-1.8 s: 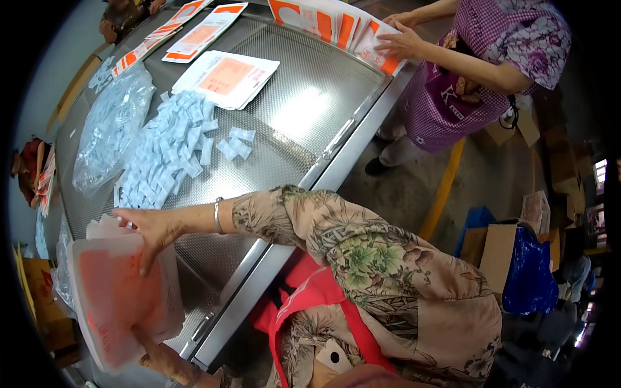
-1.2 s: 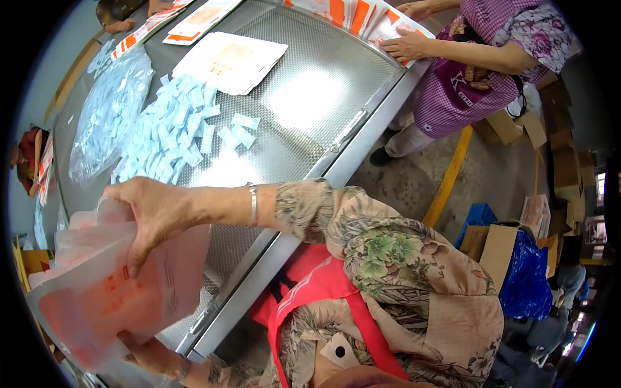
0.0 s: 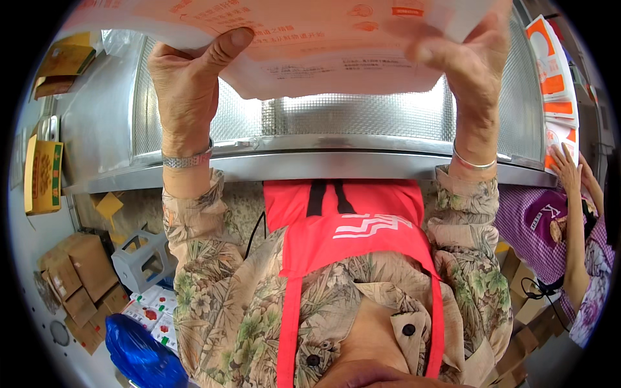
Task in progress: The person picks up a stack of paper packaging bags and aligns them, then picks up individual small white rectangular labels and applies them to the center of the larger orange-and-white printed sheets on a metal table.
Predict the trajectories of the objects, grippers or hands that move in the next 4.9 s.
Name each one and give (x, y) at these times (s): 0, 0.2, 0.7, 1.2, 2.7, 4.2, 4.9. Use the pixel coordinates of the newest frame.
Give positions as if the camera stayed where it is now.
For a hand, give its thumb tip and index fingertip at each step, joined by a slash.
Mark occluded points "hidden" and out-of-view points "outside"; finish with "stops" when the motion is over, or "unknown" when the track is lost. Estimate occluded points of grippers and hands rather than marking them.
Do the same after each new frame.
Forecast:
thick stack of orange-and-white bags: (315, 39) (334, 53) (344, 44) outside (369, 53) (401, 102) (396, 182)
left hand: (244, 37)/(229, 9) (291, 92)/(272, 66) (268, 90)/(232, 46) (277, 48)/(246, 23) (266, 31)/(263, 21) (333, 101)/(332, 70) (342, 208)/(371, 190)
right hand: (401, 37)/outside (370, 101)/(390, 43) (395, 100)/(414, 59) (417, 57)/(428, 33) (436, 76)/(435, 46) (500, 123)/(427, 125) (468, 125)/(422, 137)

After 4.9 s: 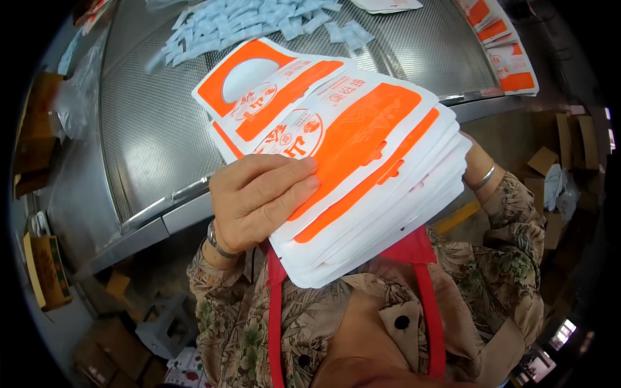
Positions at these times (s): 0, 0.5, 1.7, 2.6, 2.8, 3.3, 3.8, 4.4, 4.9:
thick stack of orange-and-white bags: (335, 160) (325, 154) (335, 124) (357, 107) (365, 113) (378, 58) (435, 28) outside outside
left hand: (297, 202)/(312, 175) (296, 211)/(306, 193) (309, 192)/(302, 187) (362, 181)/(361, 176) (372, 179)/(372, 172) (401, 123)/(401, 114) (436, 50)/(470, 46) (398, 71)/(401, 55) (401, 72)/(403, 60)
right hand: (396, 84)/(365, 116) (338, 68)/(344, 68) (418, 85)/(385, 106) (401, 86)/(389, 85) (408, 94)/(386, 90) (430, 65)/(403, 42) (468, 56)/(452, 34) outside unknown

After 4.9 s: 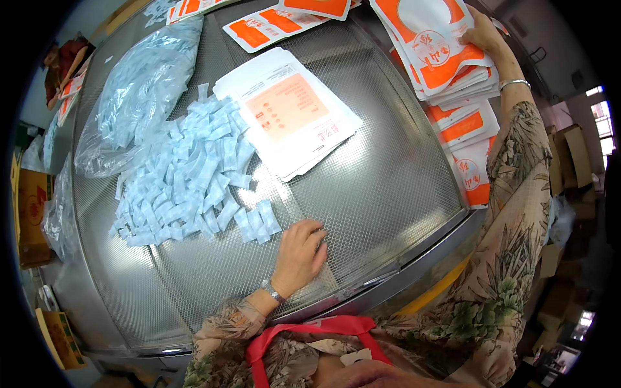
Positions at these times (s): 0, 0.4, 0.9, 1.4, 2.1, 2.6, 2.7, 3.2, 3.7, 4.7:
thick stack of orange-and-white bags: (435, 44) (397, 24) (393, 37) (390, 31) (399, 37) stops
left hand: (324, 246)/(323, 233) (321, 248)/(322, 235) (324, 249)/(326, 235) (324, 252)/(326, 238) (327, 251)/(328, 238) (325, 248)/(328, 234) (320, 246)/(323, 231) (283, 282)/(285, 272) (278, 337)/(262, 314) (277, 334)/(268, 312)
right hand: (463, 40)/(459, 9) outside (416, 17)/(417, 3) (414, 20)/(412, 7) (407, 37)/(426, 18) (366, 117)/(380, 91) (335, 188)/(345, 158) (311, 289)/(326, 263) unknown

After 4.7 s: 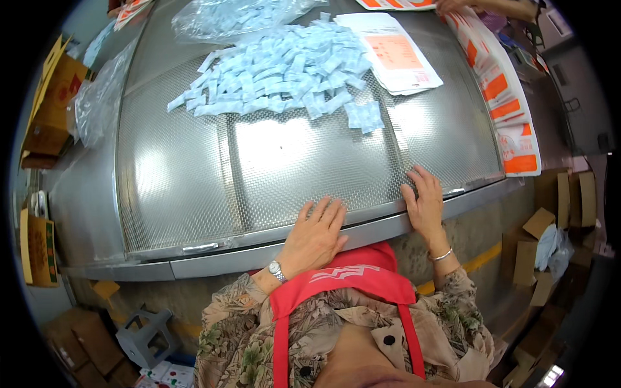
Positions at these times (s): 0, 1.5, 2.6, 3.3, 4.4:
thin stack of orange-and-white bags: (390, 52) (379, 53) (391, 58) (262, 158) (247, 174)
single orange-and-white bag: hidden hidden hidden (262, 160) (250, 175)
left hand: (343, 238)/(343, 209) (333, 242)/(333, 215) (339, 243)/(340, 213) (358, 240)/(356, 231) (308, 191)/(284, 183)
right hand: (405, 186)/(415, 171) (392, 78)/(419, 65) (415, 63)/(417, 63) (315, 186)/(294, 175) (318, 179)/(316, 163)

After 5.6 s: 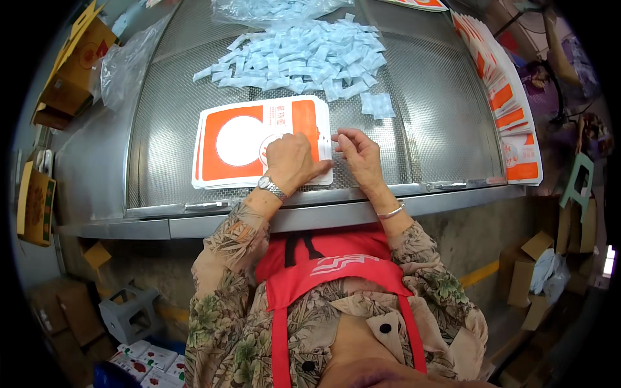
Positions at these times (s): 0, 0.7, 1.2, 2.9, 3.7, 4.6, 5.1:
single orange-and-white bag: (266, 142) (266, 142) (266, 142) (279, 136) (272, 134) (251, 147) (251, 144)
handful of small pale blue sachets: hidden (344, 72) (371, 103) stops
left hand: (324, 162)/(299, 151) (326, 156)/(303, 151) (333, 157)/(303, 151) (294, 149)/(289, 157) (290, 145)/(288, 159) (296, 150)/(294, 159) (297, 148)/(295, 162)
right hand: (337, 139)/(334, 134) (326, 68)/(338, 55) (362, 93)/(367, 86) (295, 147)/(303, 146) (308, 146)/(315, 140) (304, 130)/(304, 123) (295, 141)/(289, 134)

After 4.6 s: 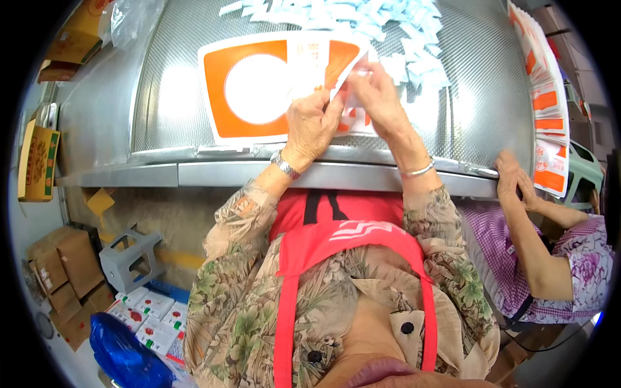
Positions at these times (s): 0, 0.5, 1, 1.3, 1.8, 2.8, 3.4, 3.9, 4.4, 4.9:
single orange-and-white bag: (283, 87) (284, 85) (276, 84) (275, 73) (190, 94) (186, 105) stops
left hand: (335, 98)/(331, 107) (340, 95)/(334, 110) (352, 113)/(346, 112) (341, 108)/(336, 107) (238, 83)/(240, 86) (243, 208)/(246, 218) (262, 232)/(268, 238) (271, 241)/(277, 247) (233, 227)/(236, 233) (219, 213)/(221, 217)
right hand: (348, 77)/(347, 69) (334, 87)/(328, 78) (357, 60)/(333, 67) (343, 52)/(324, 57) (370, 102)/(371, 89) (353, 154)/(359, 148) (343, 181)/(340, 143) (366, 190)/(360, 163) (362, 188)/(357, 160) (352, 165)/(348, 138)

